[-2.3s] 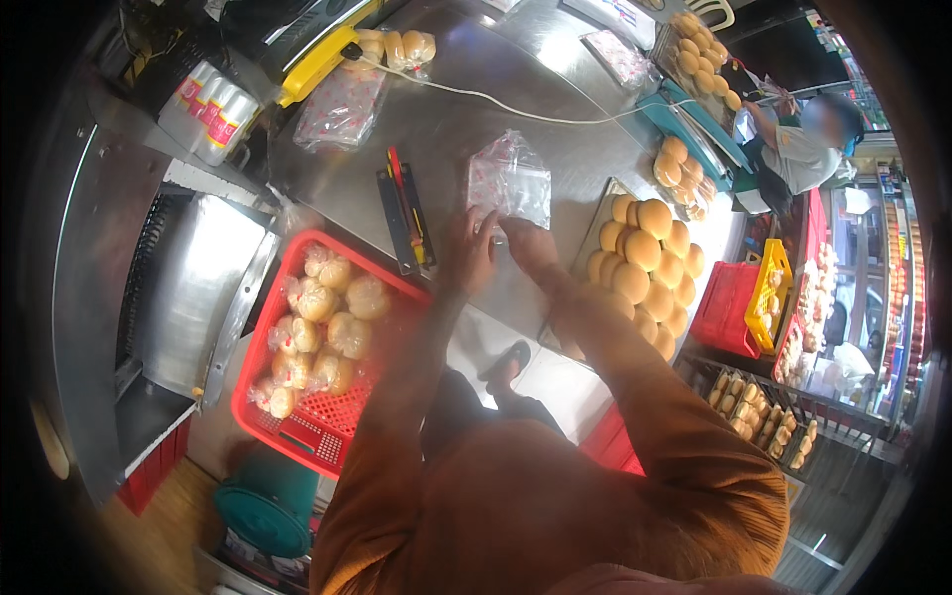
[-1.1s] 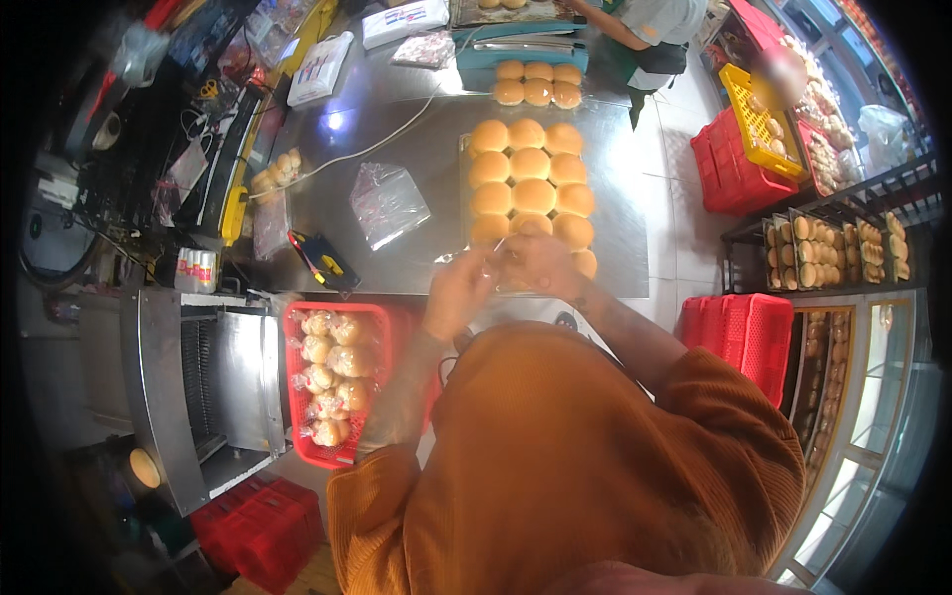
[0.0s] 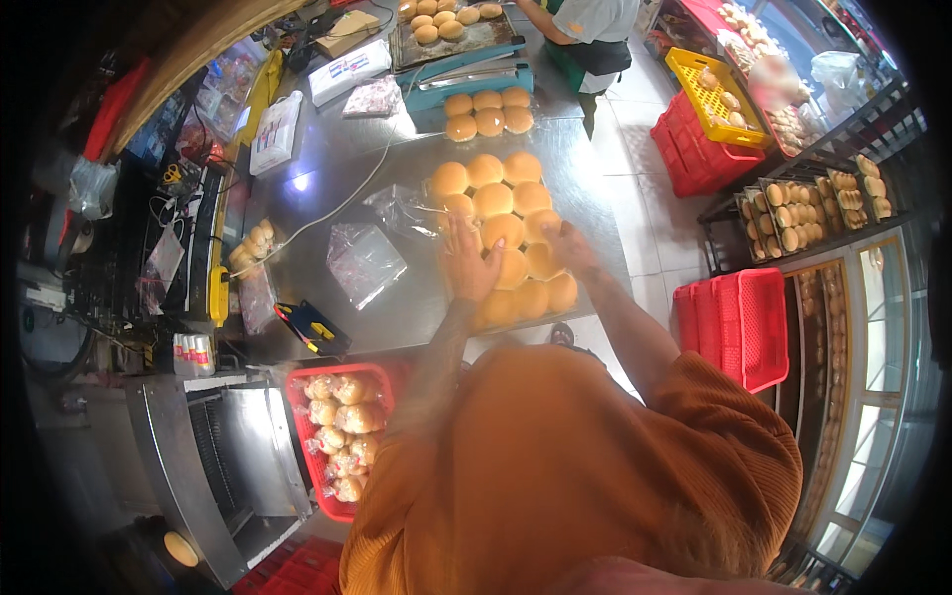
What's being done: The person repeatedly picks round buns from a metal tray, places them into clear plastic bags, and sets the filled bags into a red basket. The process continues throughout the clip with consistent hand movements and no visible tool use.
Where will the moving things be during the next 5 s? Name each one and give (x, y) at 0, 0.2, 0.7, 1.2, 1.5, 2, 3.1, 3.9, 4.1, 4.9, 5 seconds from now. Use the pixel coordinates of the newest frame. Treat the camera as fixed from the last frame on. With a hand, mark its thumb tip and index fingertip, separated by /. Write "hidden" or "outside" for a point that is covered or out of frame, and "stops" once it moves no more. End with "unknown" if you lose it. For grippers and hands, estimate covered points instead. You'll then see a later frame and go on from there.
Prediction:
clear plastic bag: (408, 213) (415, 223) (422, 220) (419, 210) (428, 211) (456, 232) (476, 232) (481, 227) (480, 229) (495, 238) (493, 259)
pair of round buns: (524, 229) (520, 229) (518, 229) (517, 228) (500, 233) (500, 256) (477, 236) (482, 230) (467, 224) (497, 264) (489, 283)
pair of round buns: (513, 199) (513, 199) (513, 199) (513, 199) (513, 199) (513, 199) (509, 204) (553, 286) (517, 246) (502, 243) (504, 260)
left hand: (501, 241)/(457, 214) (505, 247)/(467, 224) (503, 247)/(469, 225) (468, 226)/(467, 196) (488, 246)/(490, 199) (500, 278)/(512, 232) (504, 293)/(502, 243) (508, 283)/(510, 233) (505, 280)/(514, 228) (494, 221)/(483, 212) (509, 230)/(496, 218)
right hand: (539, 229)/(553, 228) (534, 223)/(542, 223) (527, 229)/(551, 208) (529, 239)/(536, 206) (501, 263)/(507, 215) (524, 290)/(520, 246) (502, 174)/(522, 176) (552, 265)/(548, 255) (543, 250)/(528, 235) (528, 219)/(524, 196) (504, 247)/(492, 218)

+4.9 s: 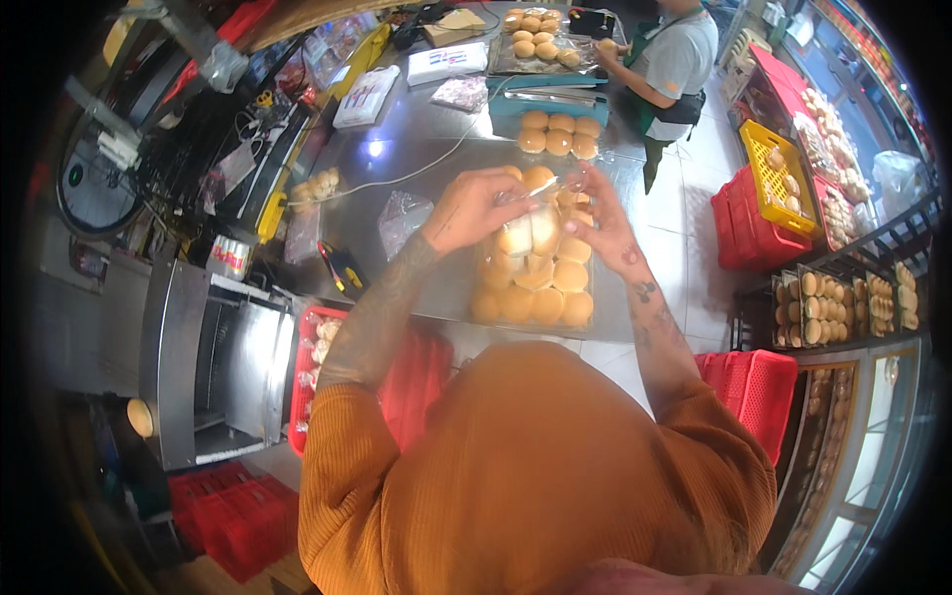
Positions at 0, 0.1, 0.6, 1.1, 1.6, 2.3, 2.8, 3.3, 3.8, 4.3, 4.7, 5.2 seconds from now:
clear plastic bag: (528, 229) (521, 248) (455, 269) (422, 293) (417, 330) (358, 348) (355, 343) (358, 320) (339, 342) (338, 308) (388, 318) (347, 417)
pair of round buns: (522, 250) (511, 265) (446, 295) (429, 308) (425, 356) (349, 351) (351, 360) (351, 331) (334, 352) (342, 315) (395, 327) (358, 414)
pair of round buns: (530, 228) (528, 243) (460, 254) (426, 278) (406, 326) (373, 330) (358, 332) (357, 307) (332, 333) (327, 306) (379, 315) (335, 421)
left hand: (529, 210)/(523, 202) (539, 220)/(532, 209) (445, 317)/(451, 302) (470, 362)/(410, 331) (380, 356)/(398, 336) (387, 339)/(386, 336) (361, 306)/(375, 304) (361, 293)/(363, 295) (329, 309)/(336, 309) (319, 296)/(309, 288) (379, 310)/(349, 297) (350, 413)/(334, 419)
right hand: (559, 219)/(561, 199) (533, 238)/(530, 212) (486, 187)/(454, 202) (416, 229)/(405, 249) (364, 290)/(359, 302) (395, 301)/(410, 322) (361, 298)/(366, 294) (377, 281)/(381, 282) (341, 294)/(346, 296) (328, 273)/(327, 272) (371, 285)/(369, 281) (375, 347)/(372, 345)

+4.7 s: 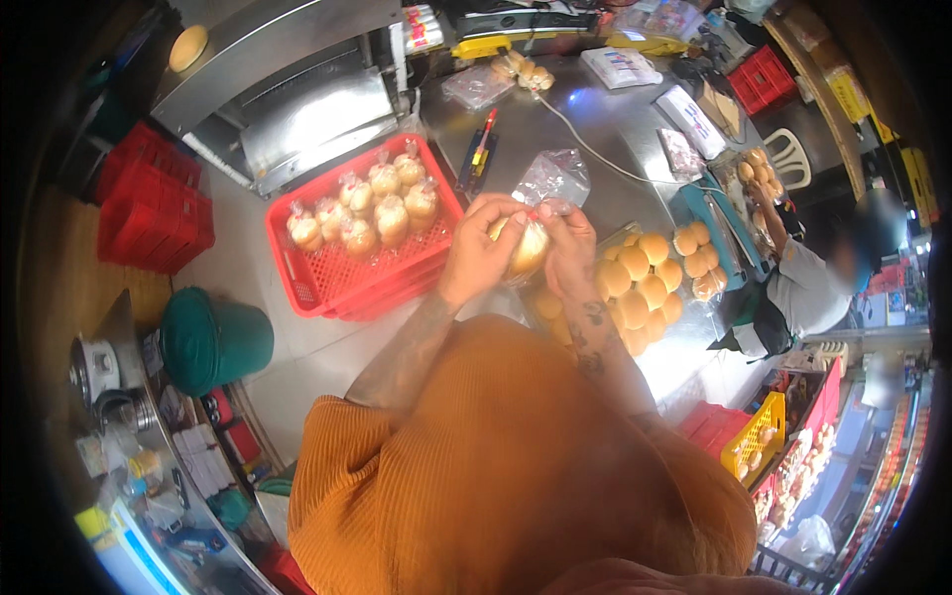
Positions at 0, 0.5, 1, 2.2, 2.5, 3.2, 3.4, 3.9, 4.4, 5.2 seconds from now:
clear plastic bag: (524, 244) (351, 249) (338, 255) (337, 246) stops
pair of round buns: (521, 257) (364, 257) hidden hidden hidden hidden hidden hidden hidden hidden
pair of round buns: (525, 237) (339, 241) (338, 255) (337, 246) stops
clear plastic bag: hidden hidden hidden (554, 189) (561, 265) (580, 282) (589, 272) (598, 258) (609, 233) (602, 239)
left hand: (530, 232)/(518, 192) (361, 251)/(338, 238) (349, 248)/(334, 250) (539, 219)/(550, 200) (538, 222)/(531, 193) (562, 280)/(588, 269) (563, 279)/(600, 259) (571, 306)/(621, 286) (595, 255)/(611, 220) (603, 291)/(611, 264)
right hand: (546, 209)/(544, 203) (462, 239)/(457, 232) (475, 255)/(477, 253) (536, 232)/(539, 236) (554, 267)/(560, 273) (577, 286)/(598, 277) (583, 294)/(598, 282) (577, 243)/(604, 237) (627, 315)/(633, 326) (624, 302)/(647, 311)

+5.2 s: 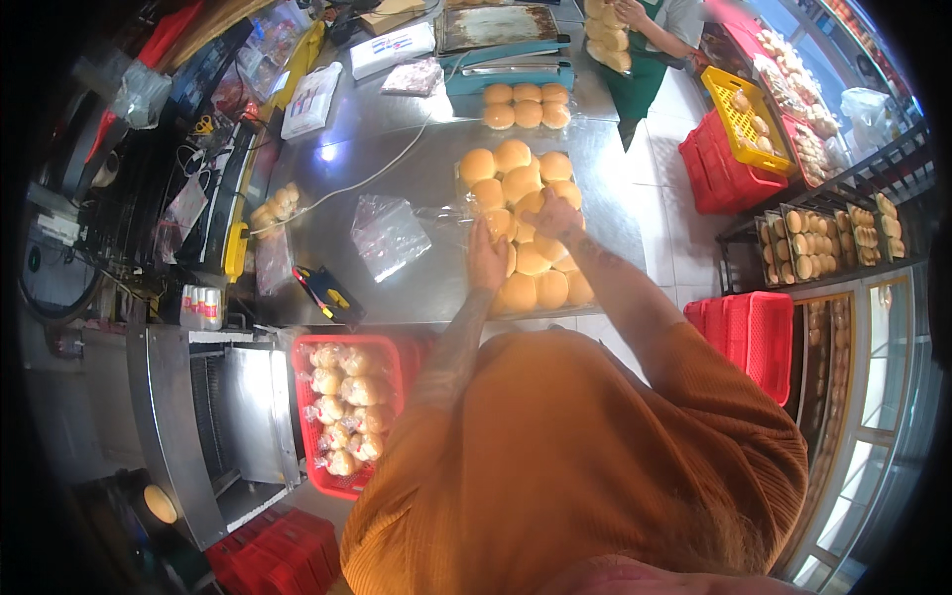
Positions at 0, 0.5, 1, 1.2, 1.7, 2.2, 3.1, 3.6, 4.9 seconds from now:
clear plastic bag: (451, 216) (430, 218) (510, 218) (512, 231) (533, 244) (542, 253) (553, 254) (560, 249) (567, 239)
pair of round buns: (538, 226) (555, 245) (537, 253) (534, 258) (535, 250) (537, 261) (545, 257) (551, 254) (549, 244)
pair of round buns: (518, 170) (518, 170) (518, 170) (518, 170) (518, 170) (518, 170) (494, 174) (522, 160) (580, 232)
left hand: (503, 237)/(480, 216) (445, 233)/(433, 206) (538, 270)/(554, 232) (536, 282)/(556, 245) (559, 301)/(577, 257) (568, 321)/(577, 284) (571, 316)/(582, 294) (574, 310)/(586, 291) (603, 279)/(616, 226)
right hand: (524, 219)/(546, 195) (545, 234)/(543, 215) (550, 283)/(554, 245) (554, 297)/(558, 259) (570, 285)/(569, 263) (593, 253)/(586, 248) (481, 162)/(506, 145) (530, 164)/(521, 135) (587, 250)/(596, 233)

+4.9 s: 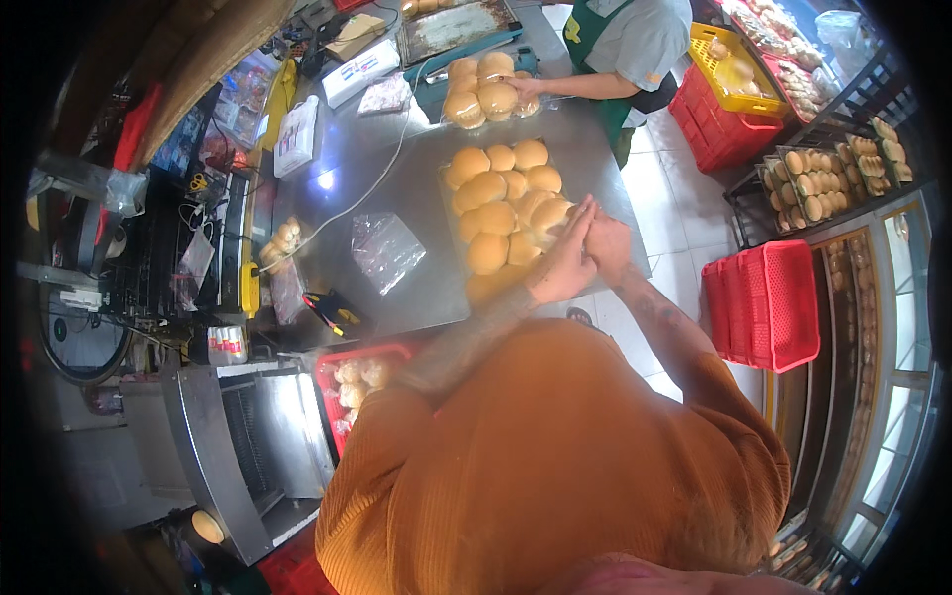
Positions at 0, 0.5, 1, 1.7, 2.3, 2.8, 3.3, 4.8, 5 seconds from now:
clear plastic bag: (543, 223) (570, 219) (516, 229) (391, 360) (387, 364) (401, 353) (384, 396) (377, 375) (354, 361)
pair of round buns: (533, 231) (575, 241) (522, 247) (403, 385) (398, 394) (416, 363) (374, 411) (372, 394) (351, 375)
pair of round buns: (556, 214) (570, 214) (517, 226) (377, 342) (376, 357) hidden hidden (368, 373) (344, 364)
left hand: (583, 257)/(587, 201) (562, 194)/(554, 176) (545, 277)/(497, 226) (435, 428)/(372, 419) (425, 412)/(369, 420) (385, 362)/(371, 361) (393, 375)/(385, 366) (338, 362)/(342, 356) (321, 365)/(314, 364)
right hand: (567, 230)/(574, 211) (602, 188)/(601, 160) (526, 185)/(505, 179) (337, 284)/(337, 308) (343, 313)/(351, 335) (351, 354)/(351, 360) (369, 332)/(395, 338) (327, 342)/(332, 345) (318, 341)/(318, 343)

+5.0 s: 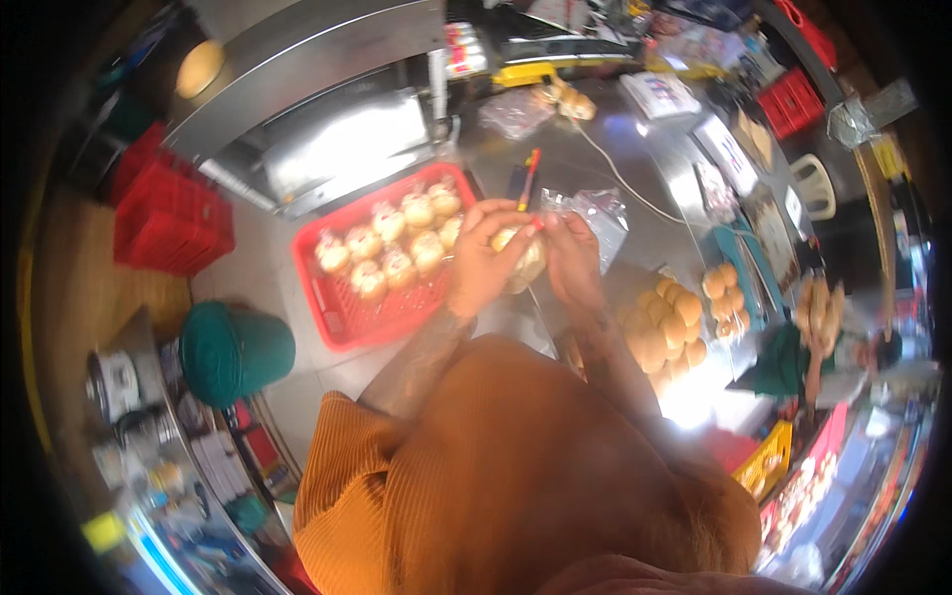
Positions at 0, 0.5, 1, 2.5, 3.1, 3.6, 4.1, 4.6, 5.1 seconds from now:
clear plastic bag: (521, 254) (504, 335) (461, 334) (342, 291) (342, 291) (342, 291) hidden hidden hidden
pair of round buns: (521, 268) (505, 365) (463, 376) hidden hidden hidden hidden hidden hidden
pair of round buns: (519, 245) (504, 328) (458, 329) (342, 291) (342, 291) (342, 291) hidden hidden hidden
clear plastic bag: hidden hidden hidden (594, 228) (594, 228) (597, 226) (603, 259) (609, 303) (626, 368)
left hand: (529, 231)/(525, 218) (498, 329)/(489, 321) (438, 346)/(429, 337) (420, 313)/(414, 311) (523, 295)/(527, 281) (572, 260)/(587, 244) (571, 289)/(572, 269) (574, 300)/(584, 286) (607, 369)/(646, 361)
right hand: (550, 218)/(543, 214) (510, 303)/(506, 302) (447, 317)/(441, 310) (490, 313)/(492, 302) (579, 272)/(586, 250) (583, 269)/(585, 266) (584, 329)/(587, 336) (591, 328)/(606, 306) (614, 337)/(627, 321)

